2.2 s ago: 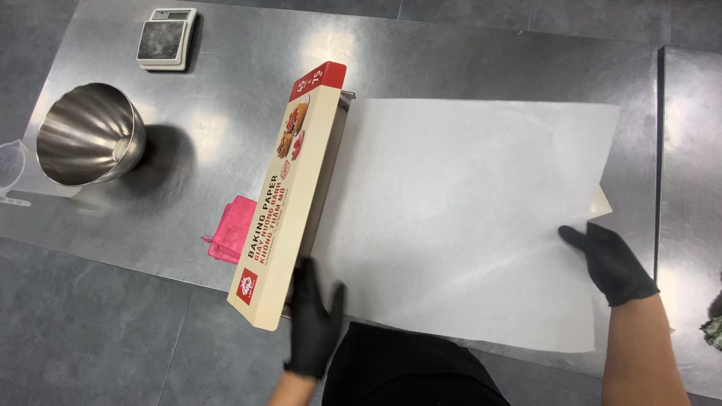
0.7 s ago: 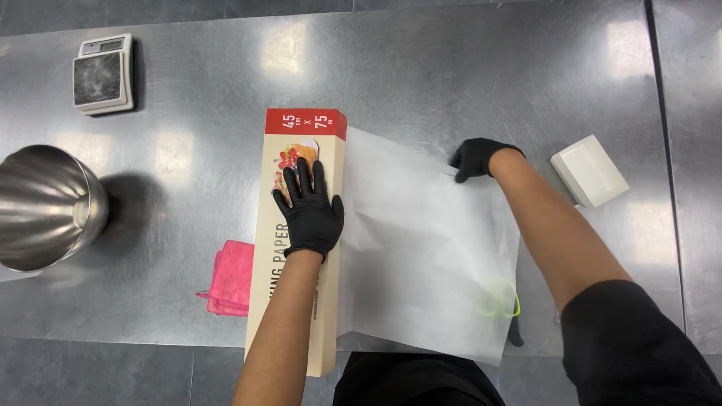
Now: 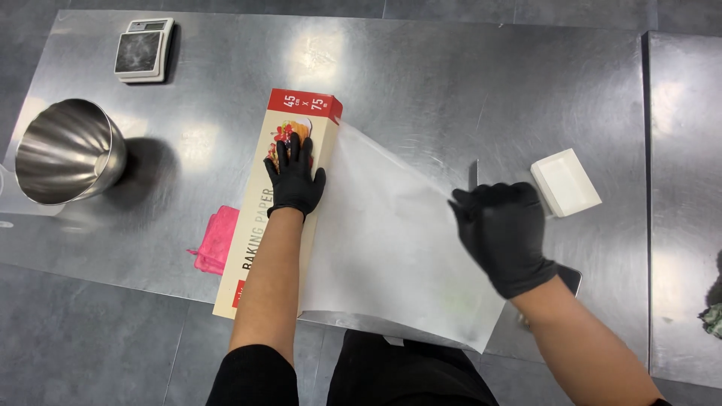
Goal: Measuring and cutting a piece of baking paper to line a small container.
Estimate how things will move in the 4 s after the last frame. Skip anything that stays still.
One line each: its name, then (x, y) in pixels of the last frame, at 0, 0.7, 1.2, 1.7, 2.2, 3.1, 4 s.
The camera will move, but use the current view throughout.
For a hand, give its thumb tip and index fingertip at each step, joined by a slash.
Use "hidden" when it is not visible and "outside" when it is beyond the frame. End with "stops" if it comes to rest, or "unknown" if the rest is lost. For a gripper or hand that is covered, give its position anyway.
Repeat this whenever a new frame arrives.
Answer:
baking paper box: (280, 205) (296, 189) (282, 168) (260, 172) (270, 162) stops
sheet of baking paper: (395, 242) (429, 342) outside (389, 261) (387, 207) (370, 203) (410, 221)
small white paper container: (565, 183) (565, 183) (565, 183) (565, 183) (565, 183) (565, 183) (596, 152)
left hand: (321, 171)/(305, 138) (332, 155)/(315, 122) (311, 183)/(317, 149) (290, 203)/(294, 176) (310, 241)/(301, 226) (300, 200)/(308, 177) (346, 246)/(336, 221)

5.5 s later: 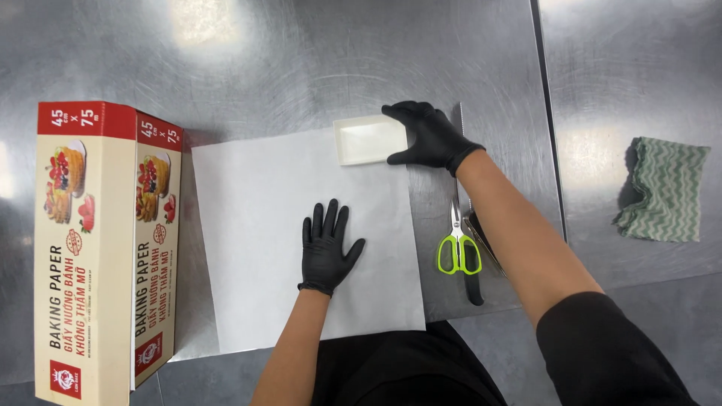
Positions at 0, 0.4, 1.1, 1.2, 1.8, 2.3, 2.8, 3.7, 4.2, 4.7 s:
long serrated knife with black handle: (466, 209) (466, 209) (466, 209) (466, 209) (461, 192) (479, 200) (385, 229) (507, 108) (494, 74) (485, 65)
left hand: (362, 241)/(343, 207) (361, 241)/(343, 206) (361, 238)/(342, 203) (361, 237)/(341, 202) (361, 233)/(341, 199) (366, 234)/(346, 200) (325, 217)/(307, 188) unknown
right hand: (391, 161)/(385, 105) (395, 158)/(394, 103) (395, 140)/(398, 94) (409, 129)/(412, 102) (462, 272)/(482, 258) (488, 274)/(511, 249) (411, 336)/(415, 320) (510, 163)/(518, 162) (510, 129)/(520, 121) (382, 169)/(361, 104)

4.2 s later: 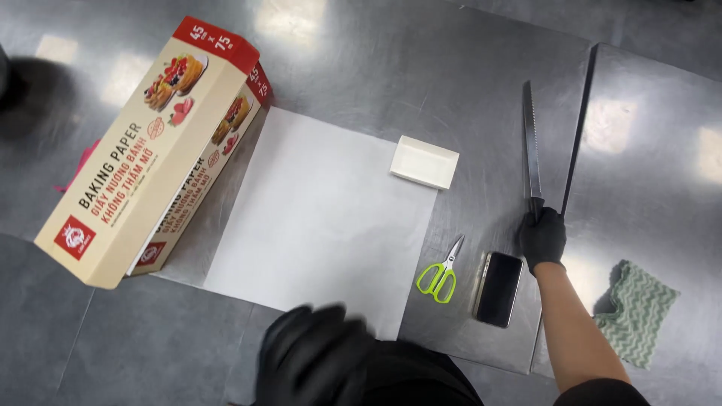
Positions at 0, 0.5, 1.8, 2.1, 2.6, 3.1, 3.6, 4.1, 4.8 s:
sheet of baking paper: (325, 223) (325, 223) (327, 210) (318, 217) (317, 213) (322, 200) (322, 197) (331, 196) (333, 190)
small white paper container: (424, 164) (428, 156) (429, 144) (437, 171) (462, 178) (471, 186) (473, 189) (478, 190) (472, 199)
left hand: (364, 388)/(358, 343) (350, 286)/(322, 271) (413, 219)/(397, 185) (406, 244)/(396, 207) (420, 254)/(409, 218) (421, 255)/(418, 216) (424, 255)/(420, 216) (418, 248)/(410, 214) (322, 320)/(328, 291)
right hand: (529, 215)/(539, 213) (427, 185)/(440, 128) (430, 172)/(438, 122) (438, 192)/(451, 145) (476, 169)/(475, 163) (485, 180)/(486, 174) (488, 182)/(487, 175) (491, 183)/(489, 171) (457, 248)/(451, 230)

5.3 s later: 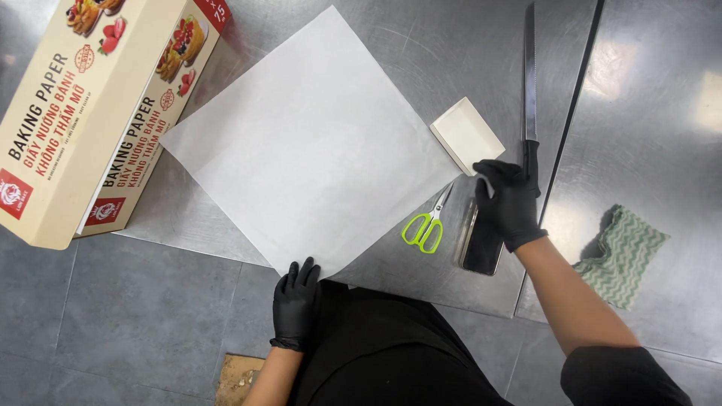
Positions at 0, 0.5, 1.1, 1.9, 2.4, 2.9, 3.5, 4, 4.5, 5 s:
sheet of baking paper: (312, 147) (311, 146) (311, 149) (289, 150) (293, 148) (302, 155) (297, 161) (292, 151) (296, 154) (307, 143)
left hand: (318, 283)/(314, 267) (317, 284)/(316, 268) (314, 283)/(316, 271) (284, 297)/(278, 267) (268, 299)/(263, 254) (236, 274)/(238, 265) (215, 248)/(221, 235) (230, 244)/(220, 225) (228, 252)/(221, 250) (222, 219)/(217, 218)
right hand: (479, 187)/(473, 171) (482, 171)/(468, 158) (458, 182)/(442, 168) (407, 140)/(405, 133) (389, 138)/(389, 139) (389, 150)/(390, 144) (422, 189)/(428, 183) (427, 179)/(429, 171) (408, 188)/(416, 182) (414, 185)/(422, 161)

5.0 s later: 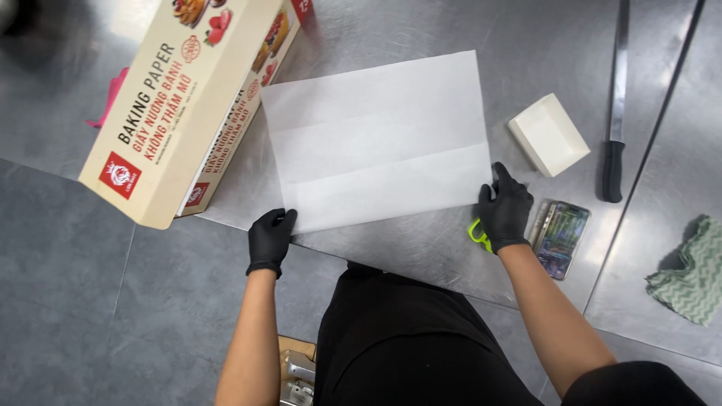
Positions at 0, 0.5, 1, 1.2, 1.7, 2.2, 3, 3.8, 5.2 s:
sheet of baking paper: (380, 143) (381, 138) (375, 140) (376, 138) (402, 128) (404, 128) (393, 128) (380, 137) (376, 136)
left hand: (293, 213)/(285, 211) (290, 203)/(283, 205) (292, 200)/(284, 202) (291, 198)/(283, 202) (302, 192)/(297, 200) (312, 207)/(297, 191) (381, 224)/(353, 186) (367, 213)/(338, 185) (391, 225)/(383, 192)
right hand: (483, 190)/(493, 167) (484, 187)/(488, 172) (476, 196)/(485, 179) (475, 196)/(484, 177) (493, 189)/(506, 174) (492, 190)/(505, 173) (492, 183)/(502, 168) (448, 206)/(459, 184) (436, 202)/(449, 169)

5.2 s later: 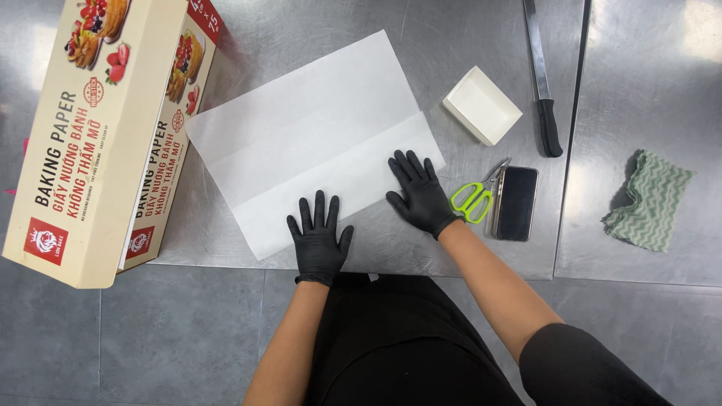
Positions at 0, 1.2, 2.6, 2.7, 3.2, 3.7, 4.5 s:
sheet of baking paper: (316, 144) (327, 144) (327, 144) (327, 144) (327, 144) (327, 142) (315, 163)
small white paper container: (482, 106) (479, 110) (468, 124) (467, 124) (467, 124) (457, 127) (457, 127)
left hand: (352, 228)/(336, 198) (313, 255)/(275, 235) (384, 219)/(362, 190) (384, 220)/(362, 190) (369, 214)/(343, 186) (309, 223)/(276, 173) (300, 281)/(301, 258)
right hand: (388, 195)/(393, 160) (469, 141)/(477, 115) (483, 132)/(488, 128) (483, 132)/(488, 127) (484, 131)/(489, 125) (446, 133)/(449, 90) (439, 210)/(428, 197)

